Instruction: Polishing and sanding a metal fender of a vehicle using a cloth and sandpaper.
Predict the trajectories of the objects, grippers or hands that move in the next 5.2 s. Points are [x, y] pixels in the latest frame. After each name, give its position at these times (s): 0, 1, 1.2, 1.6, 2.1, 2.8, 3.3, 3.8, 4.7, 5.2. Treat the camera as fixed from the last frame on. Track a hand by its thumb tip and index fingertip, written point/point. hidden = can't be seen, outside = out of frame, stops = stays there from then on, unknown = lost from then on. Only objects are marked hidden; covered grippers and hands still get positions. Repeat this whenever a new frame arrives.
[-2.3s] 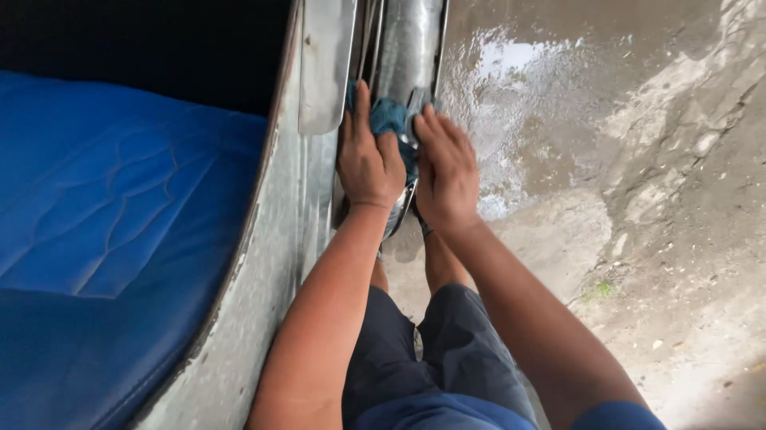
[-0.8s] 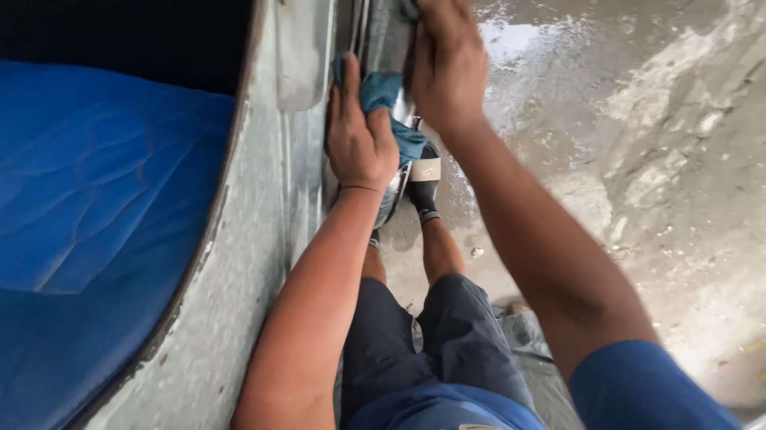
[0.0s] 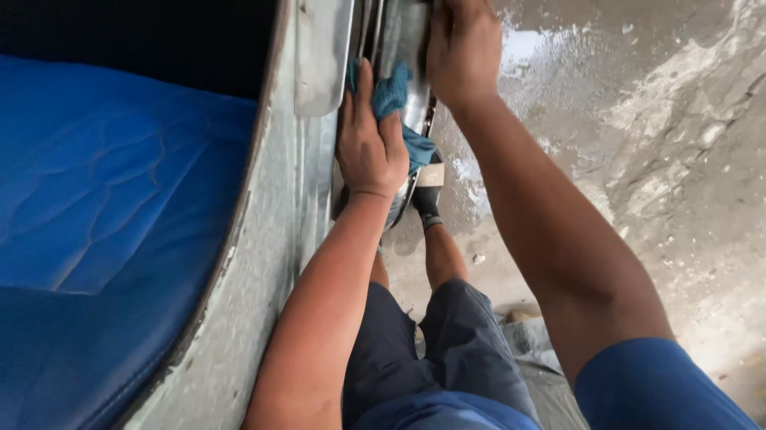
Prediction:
teal cloth: [391, 100] [391, 98] [391, 96] [389, 96] [388, 100] [392, 97] [391, 97] [397, 96] [374, 7] [396, 163]
dark grey sandpaper piece: hidden [445, 2] [436, 64] [435, 56] [436, 38] [443, 36] [436, 78] [434, 113] [533, 181] [548, 284]
left hand: [391, 111]/[362, 63] [393, 106]/[364, 58] [392, 101]/[362, 57] [393, 107]/[361, 59] [391, 109]/[359, 61] [393, 104]/[361, 59] [394, 107]/[361, 61] [399, 109]/[365, 59] outside [402, 240]/[418, 210]
right hand: [439, 24]/outside [448, 40]/[453, 8] [444, 93]/[446, 59] [442, 85]/[445, 49] [445, 69]/[444, 35] [446, 74]/[449, 40] [440, 99]/[442, 64] [444, 146]/[444, 112] [541, 203]/[536, 184] [561, 303]/[556, 286]

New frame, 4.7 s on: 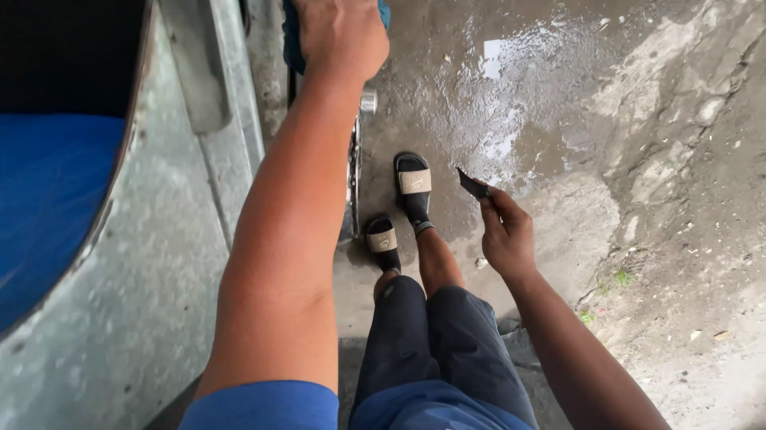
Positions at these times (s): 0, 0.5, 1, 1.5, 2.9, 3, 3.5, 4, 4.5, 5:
teal cloth: [294, 42] [326, 180] [372, 394] outside outside hidden hidden hidden outside hidden
dark grey sandpaper piece: [474, 185] [491, 286] outside outside outside hidden hidden hidden hidden hidden
left hand: [370, 24]/outside [349, 254]/[360, 223] [351, 391]/[356, 363] outside outside unknown
right hand: [484, 206]/[479, 187] [505, 305]/[502, 288] outside outside unknown

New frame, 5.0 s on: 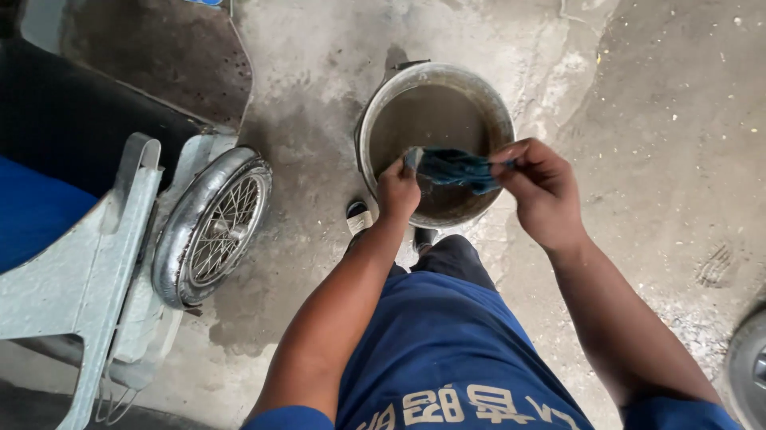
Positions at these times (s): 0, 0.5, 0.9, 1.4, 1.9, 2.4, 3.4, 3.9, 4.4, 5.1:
teal cloth: [457, 168] [426, 163] [443, 173] [441, 136] [471, 133] [449, 179] [452, 146] [457, 178] [469, 145] [461, 141]
dark grey sandpaper piece: [412, 161] [402, 165] [406, 167] [410, 165] [414, 162] [406, 163] [405, 158] [410, 165] [439, 157] [443, 157]
left hand: [413, 165]/[412, 154] [414, 169]/[419, 176] [402, 169]/[402, 175] [440, 155]/[447, 157] [409, 162]/[416, 161] [405, 165]/[409, 168] [402, 160]/[408, 161] [407, 168]/[410, 158] [451, 156]/[457, 154] [440, 160]/[446, 162]
right hand: [501, 174]/[499, 162] [452, 155]/[459, 147] [455, 169]/[458, 163] [445, 129]/[449, 116] [456, 129]/[471, 119] [447, 183]/[452, 175] [459, 149]/[460, 140] [480, 181]/[462, 169] [457, 131]/[462, 128] [450, 129]/[446, 135]

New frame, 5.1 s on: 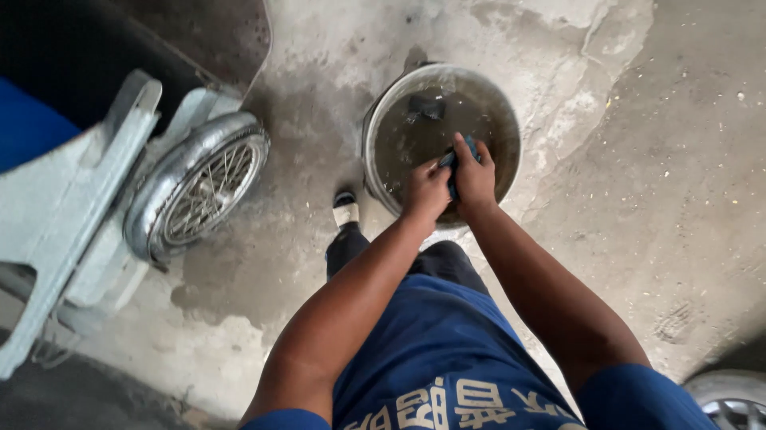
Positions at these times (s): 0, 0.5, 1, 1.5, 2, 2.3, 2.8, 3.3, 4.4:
teal cloth: [468, 150] [412, 150] [180, 160] [104, 186] [100, 166] [21, 221] [96, 206] hidden [107, 305]
dark grey sandpaper piece: [446, 162] [402, 162] [182, 189] [104, 217] [130, 195] [107, 236] [105, 322] [71, 312] [9, 322]
left hand: [444, 165]/[448, 168] [391, 159]/[396, 166] [175, 191]/[177, 175] [102, 219]/[96, 210] [127, 198]/[122, 197] [106, 241]/[101, 240] [103, 327]/[98, 320] [65, 318]/[69, 309] [3, 326]/[12, 311]
right hand: [460, 135]/[454, 141] [415, 125]/[411, 131] [170, 170]/[176, 153] [103, 193]/[93, 186] [102, 170]/[92, 170] [19, 223]/[11, 224] [101, 207]/[83, 202] [140, 206]/[120, 190] [106, 300]/[122, 304]

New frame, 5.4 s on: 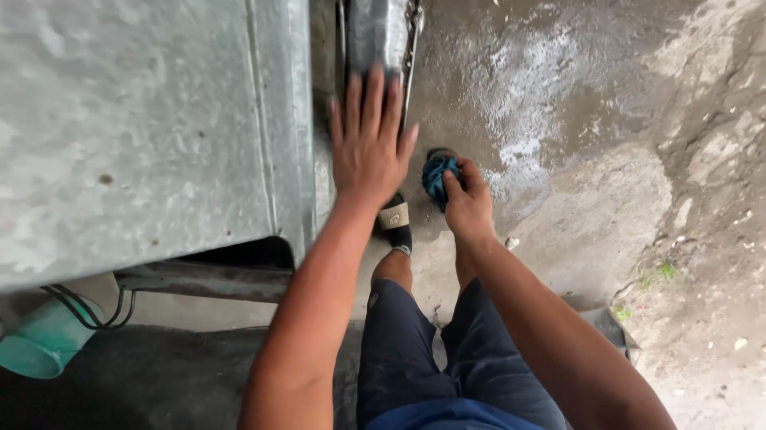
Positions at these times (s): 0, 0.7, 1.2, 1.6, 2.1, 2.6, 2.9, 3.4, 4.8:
teal cloth: [438, 176] [410, 111] [406, 107] [410, 106] [404, 111] [410, 110] [408, 110] [411, 105] [403, 119]
dark grey sandpaper piece: [373, 79] [374, 79] [378, 52] [382, 52] [375, 68] [383, 54] [377, 60] [383, 47] [378, 77]
left hand: [415, 127]/[395, 78] [390, 128]/[395, 77] [390, 72]/[387, 51] [398, 51]/[339, 10] [390, 71]/[335, 16] [399, 55]/[332, 13] [393, 63]/[333, 17] [399, 53]/[341, 12] [392, 81]/[347, 39]
right hand: [448, 172]/[445, 157] [407, 113]/[413, 95] [401, 110]/[406, 93] [401, 112]/[411, 95] [401, 112]/[409, 97] [401, 115]/[409, 98] [399, 116]/[409, 98] [404, 113]/[410, 95] [402, 118]/[408, 103]

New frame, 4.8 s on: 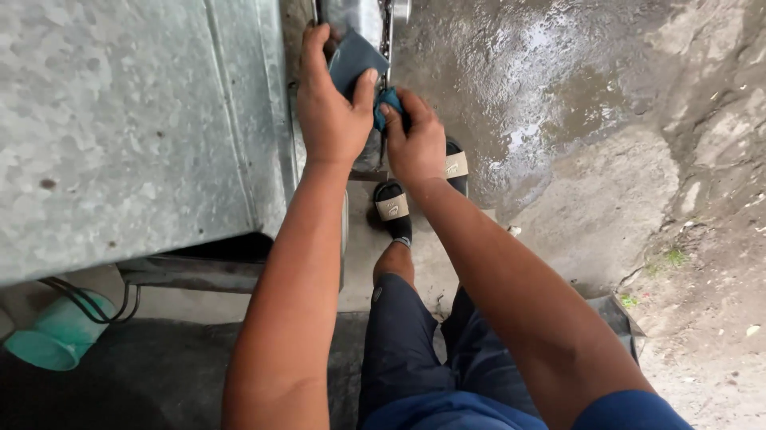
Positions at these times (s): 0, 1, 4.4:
dark grey sandpaper piece: [357, 66] [355, 75] [340, 74]
left hand: [372, 69]/[322, 27] [375, 77]/[322, 52] [385, 120]/[334, 63]

